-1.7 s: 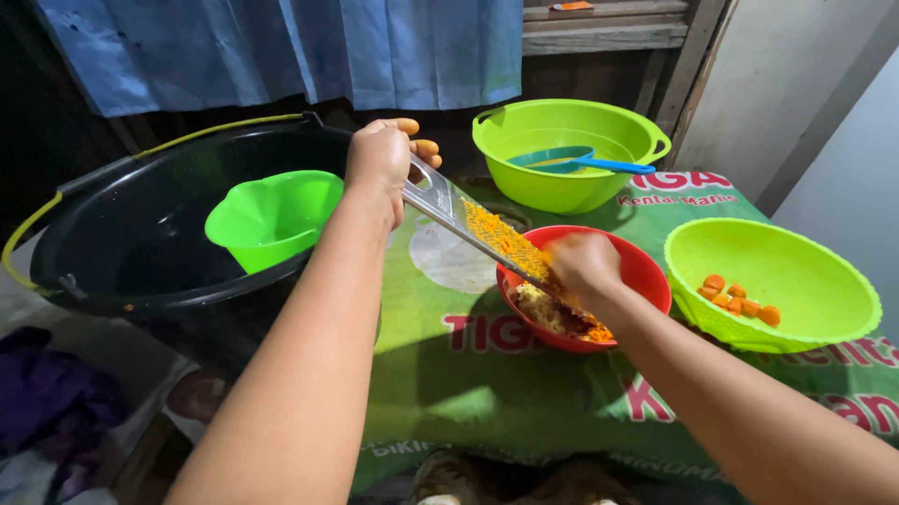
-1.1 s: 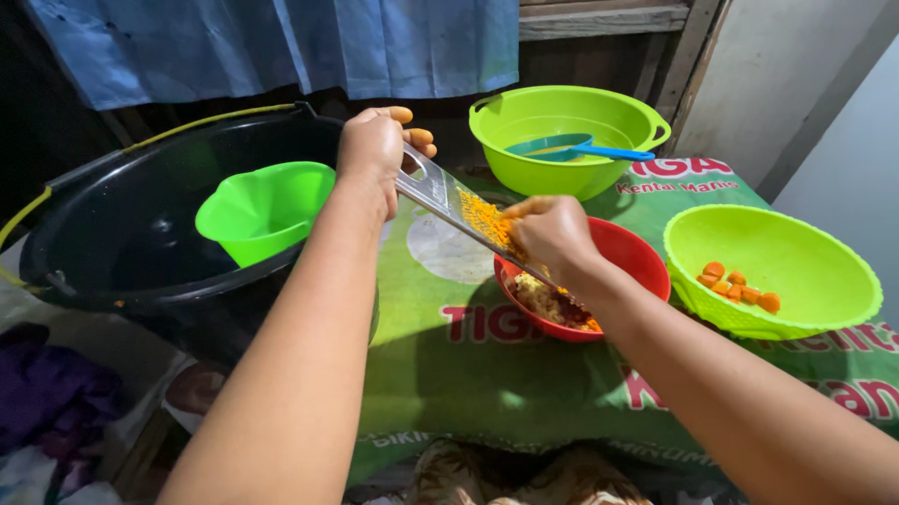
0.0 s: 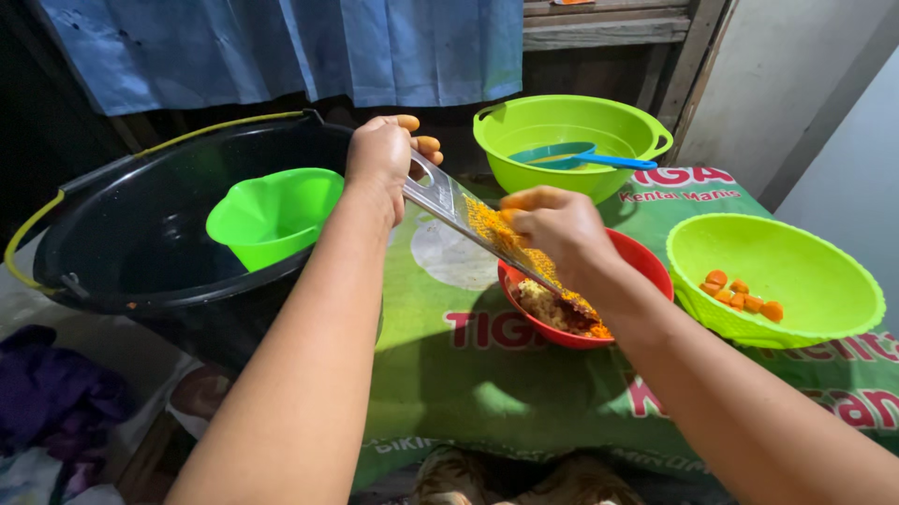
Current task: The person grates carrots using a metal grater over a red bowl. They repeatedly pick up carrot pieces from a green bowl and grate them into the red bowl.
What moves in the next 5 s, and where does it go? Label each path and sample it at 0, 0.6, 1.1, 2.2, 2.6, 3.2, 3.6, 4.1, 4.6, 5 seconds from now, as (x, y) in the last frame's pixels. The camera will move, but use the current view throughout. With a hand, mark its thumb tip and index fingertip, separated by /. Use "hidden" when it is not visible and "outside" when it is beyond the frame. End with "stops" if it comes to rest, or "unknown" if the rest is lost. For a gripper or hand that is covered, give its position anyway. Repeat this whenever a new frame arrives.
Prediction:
orange carrot piece: (506, 219) (539, 247) (512, 233) (566, 264) (568, 265) (550, 259) (567, 270) (520, 236) (529, 241) (539, 255)
right hand: (517, 222)/(509, 209) (546, 244)/(536, 234) (520, 231)/(515, 226) (580, 267)/(561, 259) (576, 267)/(559, 259) (565, 263)/(550, 256) (575, 279)/(564, 268) (544, 250)/(520, 237) (547, 258)/(530, 247) (556, 267)/(542, 261)

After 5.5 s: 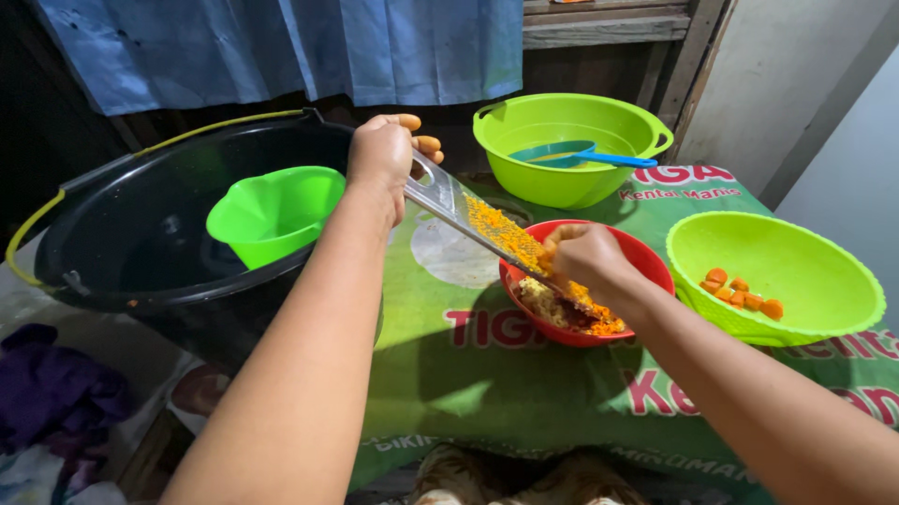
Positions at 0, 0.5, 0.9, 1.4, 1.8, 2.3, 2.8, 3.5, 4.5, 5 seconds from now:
orange carrot piece: (546, 255) (574, 270) (532, 235) (555, 258) (625, 242) hidden hidden hidden hidden hidden
orange carrot piece: hidden hidden hidden hidden hidden hidden (627, 245) (543, 248) (522, 234) (531, 242)
right hand: (558, 264)/(549, 257) (579, 276)/(569, 271) (550, 240)/(534, 223) (580, 267)/(553, 249) (634, 243)/(624, 231) (713, 304)/(705, 294) (628, 245)/(628, 229) (549, 250)/(545, 241) (529, 236)/(523, 226) (538, 244)/(533, 235)

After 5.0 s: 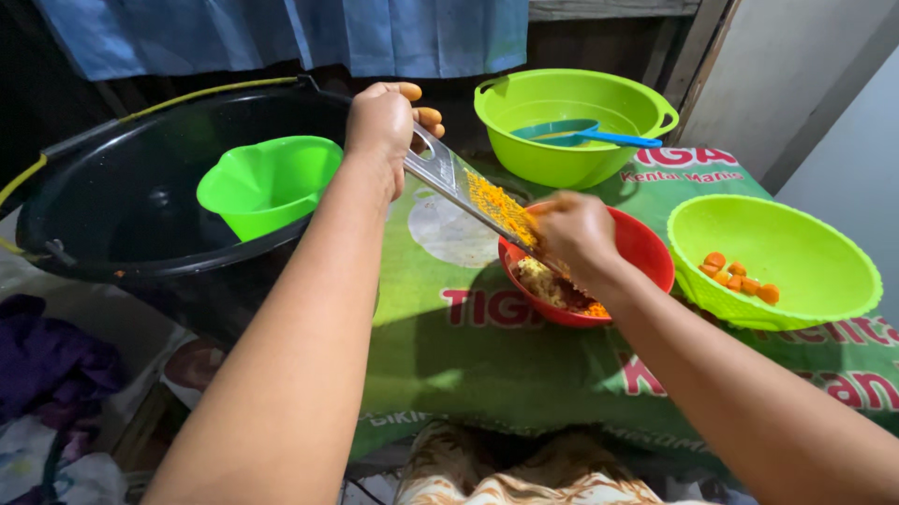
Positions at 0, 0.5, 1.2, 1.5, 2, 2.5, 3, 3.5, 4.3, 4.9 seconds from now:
orange carrot piece: (531, 222) (531, 221) (523, 216) (488, 185) (584, 242) (556, 242) (545, 232) (528, 216) (565, 241) (513, 202)
right hand: (538, 224)/(533, 215) (540, 224)/(534, 213) (532, 219)/(527, 210) (500, 194)/(493, 180) (584, 244)/(577, 231) (564, 241)/(552, 229) (560, 232)/(544, 222) (548, 221)/(527, 208) (567, 238)/(560, 231) (532, 211)/(512, 194)

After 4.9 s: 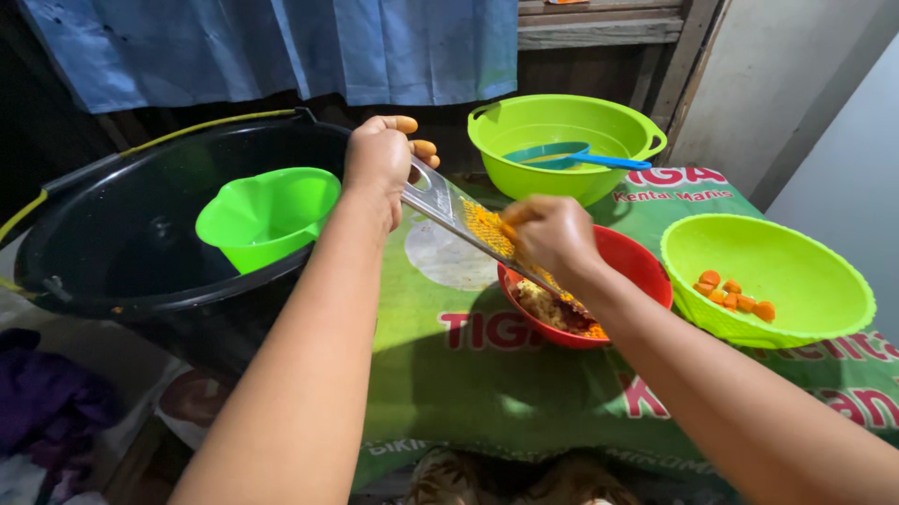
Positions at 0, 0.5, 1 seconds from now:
right hand: (528, 237)/(507, 221) (514, 226)/(502, 215) (511, 224)/(493, 212)

